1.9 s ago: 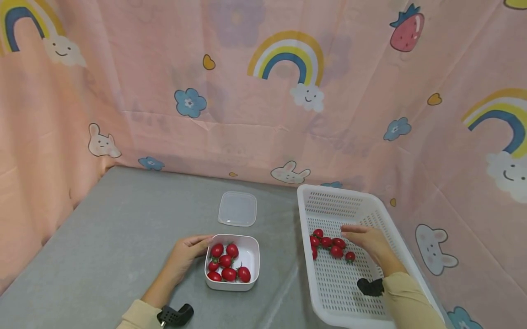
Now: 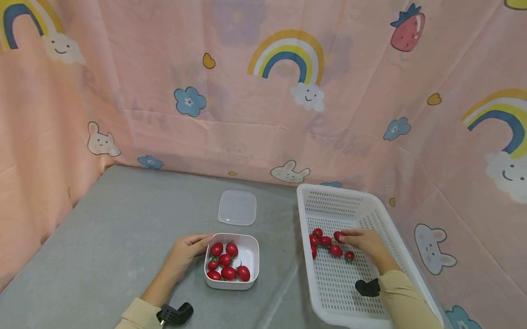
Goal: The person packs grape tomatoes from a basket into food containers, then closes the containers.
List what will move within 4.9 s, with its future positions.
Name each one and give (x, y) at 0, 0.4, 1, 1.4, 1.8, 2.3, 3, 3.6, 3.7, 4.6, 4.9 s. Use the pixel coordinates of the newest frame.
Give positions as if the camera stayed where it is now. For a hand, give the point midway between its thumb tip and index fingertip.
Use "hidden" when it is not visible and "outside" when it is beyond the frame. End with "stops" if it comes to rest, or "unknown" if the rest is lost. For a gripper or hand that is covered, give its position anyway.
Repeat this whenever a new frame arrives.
red grape tomato: (338, 236) (333, 226) (324, 215) (315, 212) (306, 210) (292, 207) (272, 209) (257, 217) (254, 218) (229, 247) (226, 253)
right hand: (346, 234) (341, 223) (332, 212) (323, 209) (314, 207) (302, 205) (283, 207) (268, 214) (266, 215) (239, 243) (235, 249)

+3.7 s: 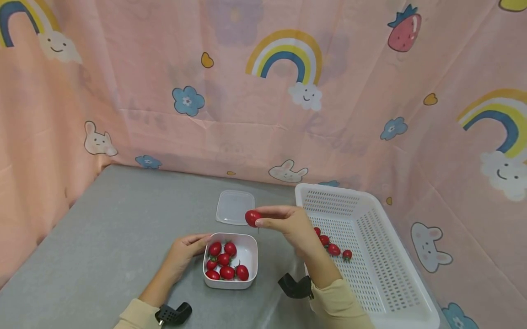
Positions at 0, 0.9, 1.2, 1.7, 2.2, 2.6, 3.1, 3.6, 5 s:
red grape tomato: (253, 218) (228, 246) (225, 253) (223, 257) (222, 261) stops
right hand: (264, 214) (238, 242) (234, 248) (231, 254) (230, 259) (229, 260) (230, 249) (238, 223) (324, 204)

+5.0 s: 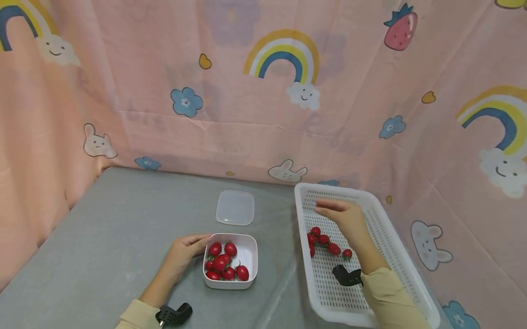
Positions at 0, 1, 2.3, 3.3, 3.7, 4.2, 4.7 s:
red grape tomato: (315, 231) (315, 231) (316, 229) (315, 201) (299, 196) (276, 200) (258, 207)
right hand: (323, 204) (325, 218) (322, 224) (323, 196) (309, 191) (286, 195) (268, 202)

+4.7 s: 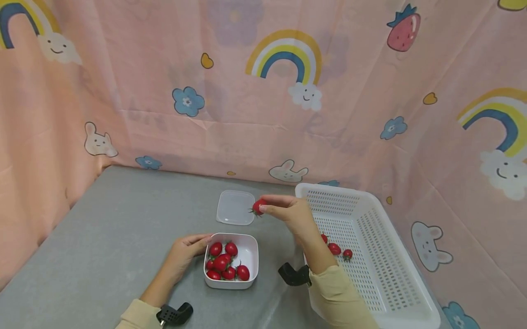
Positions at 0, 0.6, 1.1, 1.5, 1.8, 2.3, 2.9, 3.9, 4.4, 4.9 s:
red grape tomato: (259, 207) (244, 214) (229, 234) (224, 240) (221, 244) (219, 246) stops
right hand: (269, 202) (253, 209) (238, 228) (232, 235) (229, 239) (228, 242) (228, 242) (251, 192) (287, 186) (321, 195)

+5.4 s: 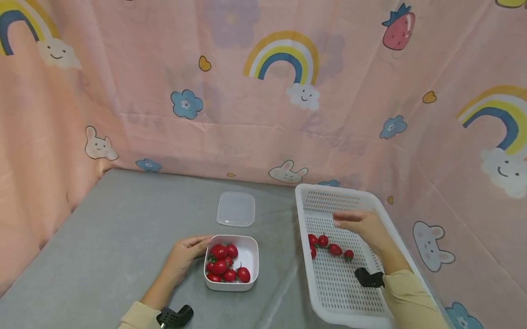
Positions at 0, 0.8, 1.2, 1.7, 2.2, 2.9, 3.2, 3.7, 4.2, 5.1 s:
red grape tomato: (348, 255) (348, 255) (348, 255) (348, 253) (347, 253) (346, 243) (340, 236) (325, 216) (303, 202) (265, 205)
right hand: (341, 216) (352, 244) (353, 249) (352, 249) (351, 250) (350, 239) (345, 233) (332, 214) (311, 200) (272, 203)

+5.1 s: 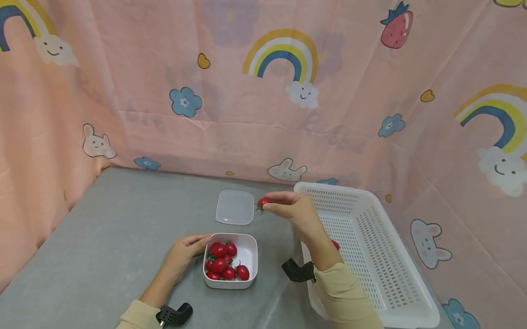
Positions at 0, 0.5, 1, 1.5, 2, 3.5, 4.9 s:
red grape tomato: (264, 203) (247, 215) (238, 233) (234, 247) (234, 253) (238, 263) (238, 263)
right hand: (271, 201) (255, 212) (247, 229) (241, 244) (239, 250) (237, 237) (283, 200)

